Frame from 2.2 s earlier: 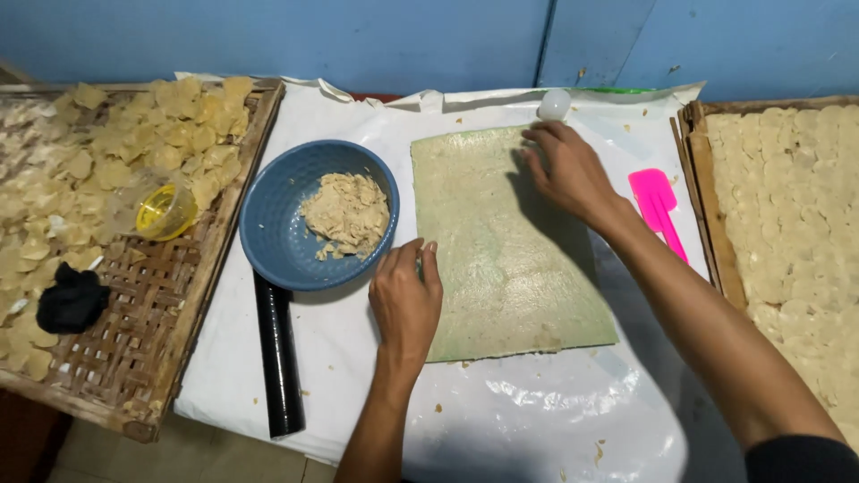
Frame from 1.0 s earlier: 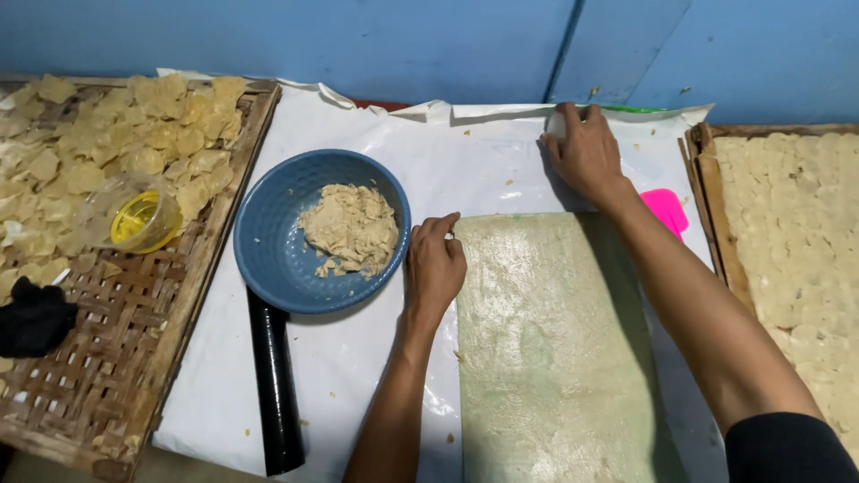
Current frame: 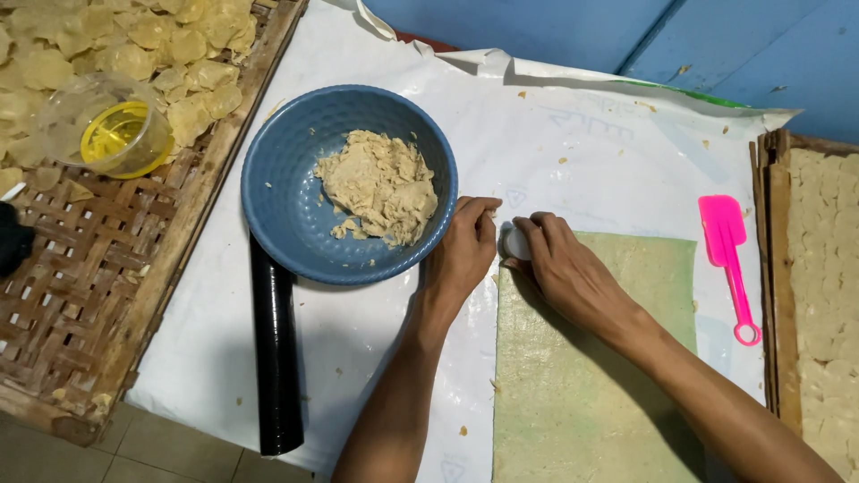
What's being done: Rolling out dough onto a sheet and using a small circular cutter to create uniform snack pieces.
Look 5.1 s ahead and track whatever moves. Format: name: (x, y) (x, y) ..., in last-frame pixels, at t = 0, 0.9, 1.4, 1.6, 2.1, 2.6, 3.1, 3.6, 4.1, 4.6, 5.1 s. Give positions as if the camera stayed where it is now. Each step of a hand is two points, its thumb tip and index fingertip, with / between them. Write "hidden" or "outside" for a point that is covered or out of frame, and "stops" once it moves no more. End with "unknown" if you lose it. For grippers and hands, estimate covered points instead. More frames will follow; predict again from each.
small white round cutter: (515, 241) (525, 240) (569, 251) (561, 246) (549, 235) (612, 239) (599, 243) (595, 241) (639, 263) (656, 277) (656, 282)
left hand: (481, 217)/(499, 206) (496, 209)/(497, 203) (486, 206)/(490, 202) (481, 206)/(490, 196) (488, 201)/(484, 193) (488, 203)/(487, 194) (486, 203)/(493, 196) (490, 205)/(495, 196) (487, 209)/(499, 200) (420, 180)/(418, 166) (411, 238)/(417, 217)
right hand: (521, 264)/(517, 222) (520, 249)/(528, 228) (564, 262)/(575, 229) (555, 259)/(565, 227) (543, 245)/(557, 229) (600, 250)/(613, 217) (585, 256)/(593, 229) (581, 250)/(592, 234) (629, 272)/(637, 249) (635, 278)/(653, 258) (634, 285)/(649, 262)

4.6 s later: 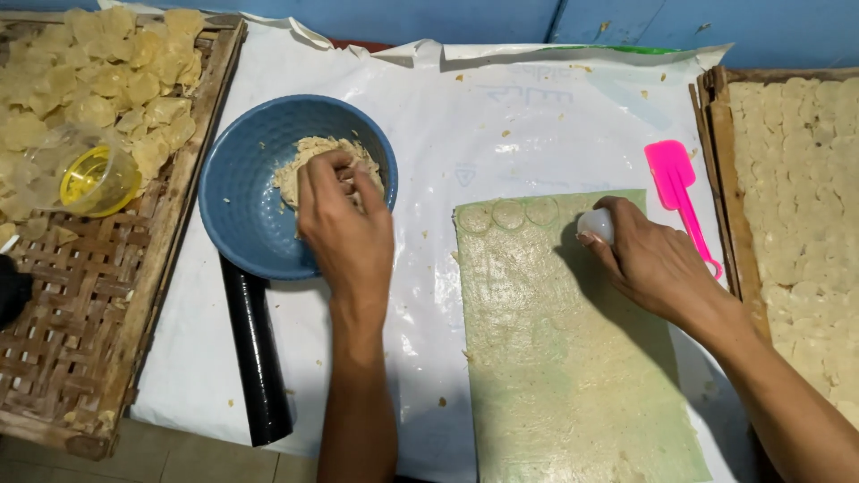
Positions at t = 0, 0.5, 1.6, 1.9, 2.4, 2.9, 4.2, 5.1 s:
small white round cutter: (596, 225) (596, 231) (590, 228) (579, 213) (568, 212) (639, 199) (658, 205) (618, 213)
left hand: (358, 171)/(350, 159) (360, 225)/(366, 207) (313, 202)/(310, 145) (472, 192)/(478, 174) (442, 195)/(449, 188) (452, 217)/(461, 209) (451, 215)/(464, 206) (446, 213)/(463, 212)
right hand: (589, 233)/(609, 212) (589, 240)/(606, 217) (582, 240)/(602, 209) (579, 230)/(586, 193) (567, 223)/(583, 206) (635, 217)/(650, 182) (657, 223)/(665, 190) (612, 231)/(633, 198)

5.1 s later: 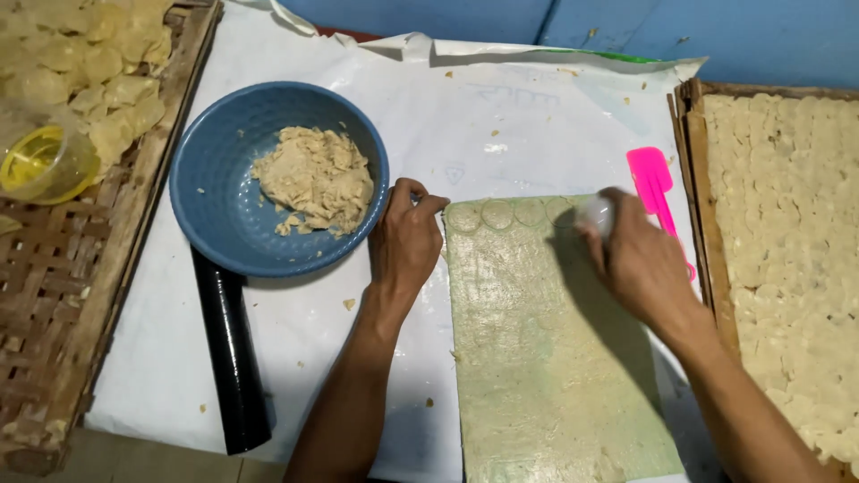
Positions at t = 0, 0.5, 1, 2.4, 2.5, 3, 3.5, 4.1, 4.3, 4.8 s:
small white round cutter: (595, 215) (451, 241) (449, 238) (502, 233) (525, 233) (518, 235) (529, 234) (552, 236) (551, 232) (605, 230)
right hand: (589, 232)/(607, 201) (451, 259)/(460, 226) (447, 255)/(457, 231) (498, 245)/(506, 218) (518, 246)/(529, 215) (518, 247)/(531, 225) (526, 248)/(533, 223) (549, 249)/(560, 224) (547, 245)/(557, 225) (603, 246)/(614, 216)

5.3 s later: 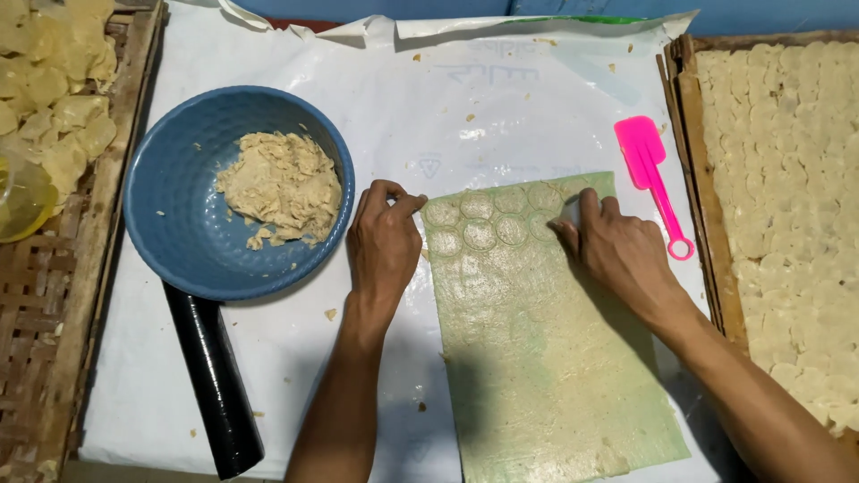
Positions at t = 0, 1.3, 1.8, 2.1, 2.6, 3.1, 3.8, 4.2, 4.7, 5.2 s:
small white round cutter: (573, 212) (609, 210) (449, 277) (433, 267) (465, 257) (472, 264) (523, 251) (506, 259) (505, 258) (542, 257)
right hand: (565, 227)/(586, 207) (601, 223)/(624, 210) (445, 292)/(452, 256) (430, 279)/(447, 256) (457, 273)/(467, 244) (466, 274)/(477, 249) (518, 268)/(530, 237) (498, 270)/(518, 246) (499, 270)/(514, 249) (539, 270)/(550, 241)

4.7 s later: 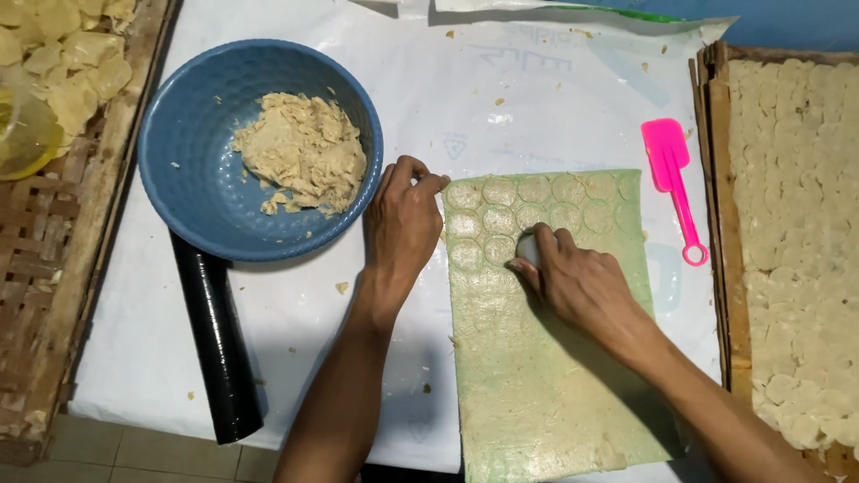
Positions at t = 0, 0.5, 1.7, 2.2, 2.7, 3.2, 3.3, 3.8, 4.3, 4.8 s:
green plastic sheet with rolled dough: (558, 317) (558, 317) (558, 317) (558, 317) (558, 317) (558, 317) (558, 317) (556, 321) (567, 295) (566, 292)
small white round cutter: (529, 248) (566, 251) (596, 249) (634, 239) (627, 246) (647, 311) (609, 412) outside (614, 428) (479, 270)
left hand: (429, 186)/(444, 184) (430, 188)/(443, 188) (425, 192)/(444, 184) (423, 190)/(441, 181) (421, 191)/(441, 182) (418, 194)/(438, 183) (418, 196)/(434, 186) (431, 196)/(445, 187) (446, 179)/(454, 157) (433, 189)/(449, 163)
right hand: (522, 260)/(538, 240) (563, 265)/(576, 236) (582, 253)/(616, 247) (630, 244)/(648, 231) (614, 247)/(651, 244) (643, 318)/(663, 302) (608, 415)/(599, 396) outside/(568, 478) (613, 435)/(613, 416) (479, 290)/(486, 249)

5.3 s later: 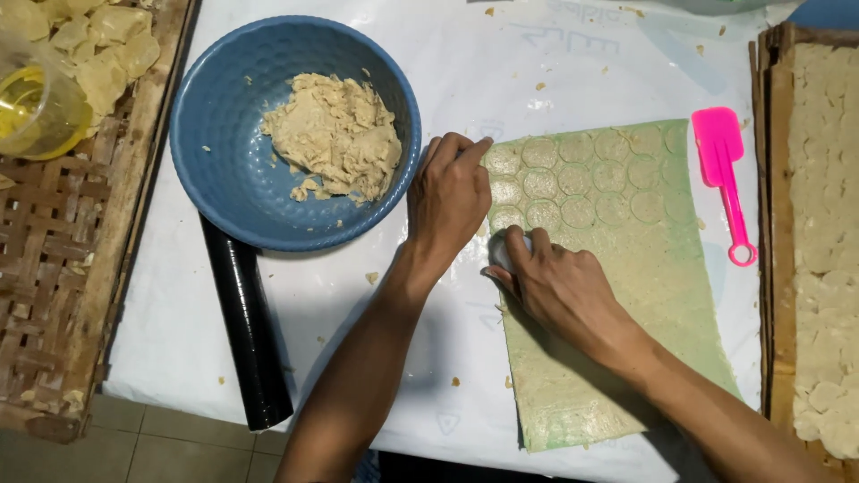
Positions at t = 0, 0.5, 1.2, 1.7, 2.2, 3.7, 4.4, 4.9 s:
small white round cutter: (502, 251) (567, 241) (548, 243) (595, 256) (579, 242) (667, 237) (653, 231) (699, 231)
right hand: (500, 261)/(517, 236) (563, 259)/(572, 225) (537, 255)/(554, 227) (576, 267)/(584, 233) (574, 254)/(591, 226) (663, 247)/(687, 227) (642, 237)/(677, 223) (684, 242)/(716, 219)

